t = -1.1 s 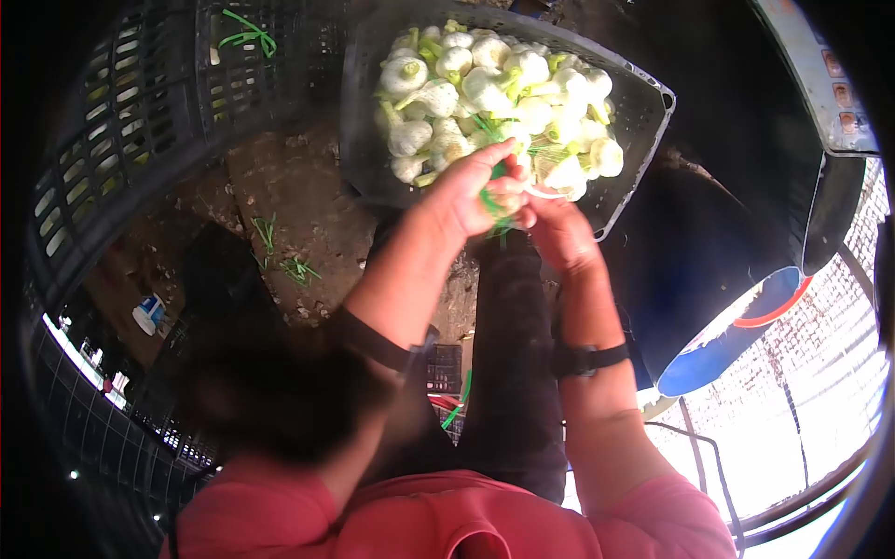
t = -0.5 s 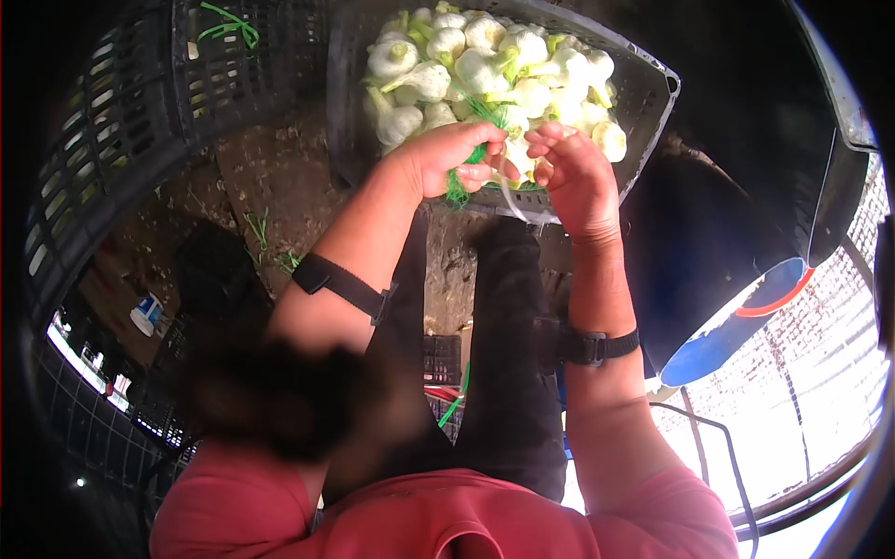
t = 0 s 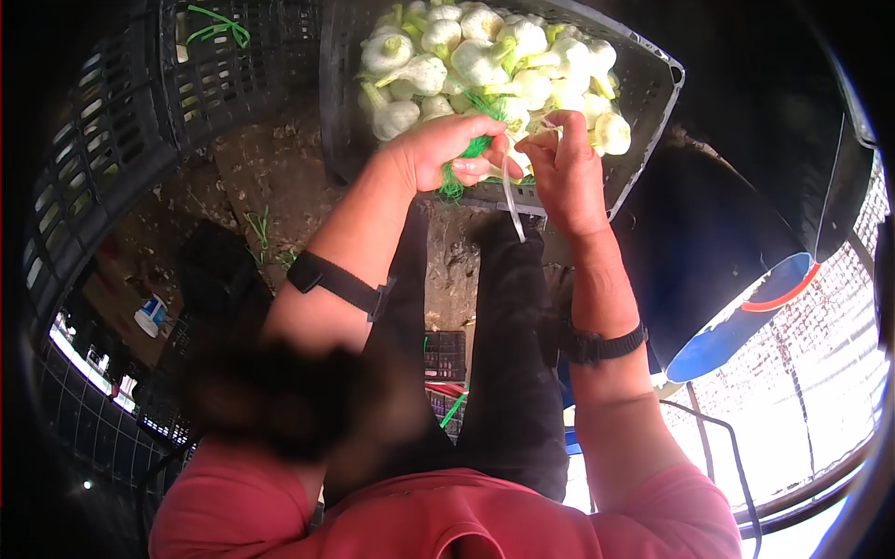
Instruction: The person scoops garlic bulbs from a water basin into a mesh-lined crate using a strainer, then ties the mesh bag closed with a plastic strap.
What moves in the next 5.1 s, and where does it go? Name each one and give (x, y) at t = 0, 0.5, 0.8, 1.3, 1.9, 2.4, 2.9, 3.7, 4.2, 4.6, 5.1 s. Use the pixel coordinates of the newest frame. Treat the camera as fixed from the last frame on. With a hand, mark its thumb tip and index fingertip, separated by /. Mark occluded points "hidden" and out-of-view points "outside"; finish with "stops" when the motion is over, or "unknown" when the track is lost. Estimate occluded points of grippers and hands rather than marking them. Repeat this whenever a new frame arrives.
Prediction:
green mesh bag: (482, 126) (483, 132) (482, 136) (488, 131) (492, 116) (496, 112) (496, 120) (500, 109) (482, 135) (481, 145) (486, 136)
white plastic strap: (508, 182) (522, 164) (505, 170) (522, 144) (502, 175) (530, 116) (518, 123) (503, 118) (493, 135) (496, 132) (496, 107)
left hand: (504, 124)/(499, 149) (500, 124)/(509, 144) (498, 123)/(515, 142) (513, 128)/(515, 138) (483, 120)/(482, 121) (509, 116)/(521, 101) (507, 126)/(509, 116) (500, 129)/(499, 112) (471, 90)/(483, 60) (491, 109)/(496, 105) (466, 100)/(466, 99)
right hand: (534, 146)/(547, 130) (522, 156)/(518, 153) (505, 159)/(506, 151) (506, 146)/(518, 140) (515, 142)/(521, 128) (533, 128)/(542, 100) (529, 129)/(532, 100) (534, 108)/(540, 104) (507, 107)/(527, 109) (503, 117)/(521, 120) (541, 108)/(539, 101)

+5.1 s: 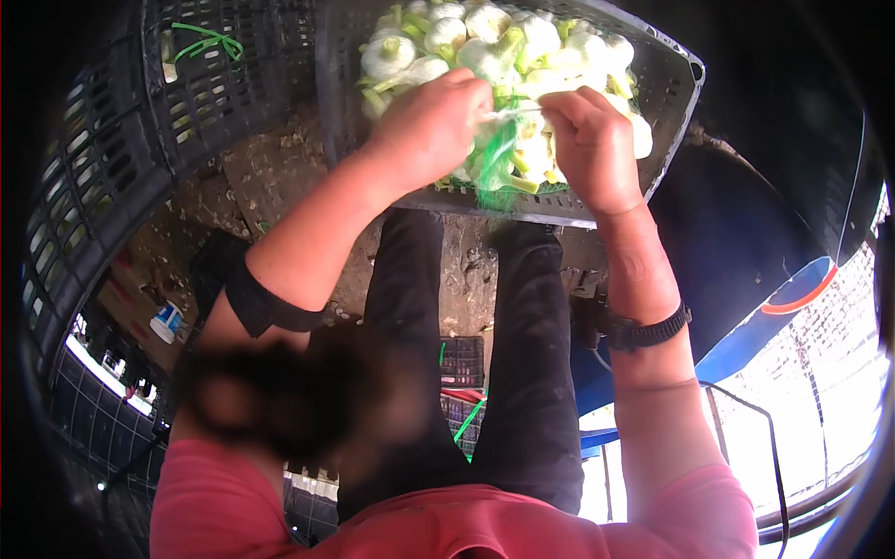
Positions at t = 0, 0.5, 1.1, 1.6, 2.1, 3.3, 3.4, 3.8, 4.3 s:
white plastic strap: (509, 113) (532, 116) (504, 113) (524, 121) (538, 128) (513, 118) (507, 115) (504, 138) (507, 110)
left hand: (475, 106)/(475, 105) (489, 100)/(503, 112) (482, 83)/(505, 102) (516, 91)/(522, 105) (522, 116)/(527, 109) (511, 119)/(511, 106) (512, 116)/(511, 105) (501, 106)/(511, 87) (500, 105)/(499, 98)
right hand: (557, 113)/(554, 105) (601, 99)/(586, 116) (553, 116)/(552, 138) (544, 129)/(553, 143) (583, 124)/(570, 137) (529, 140)/(532, 138) (530, 140)/(530, 135) (535, 103)/(527, 97) (543, 101)/(539, 93)

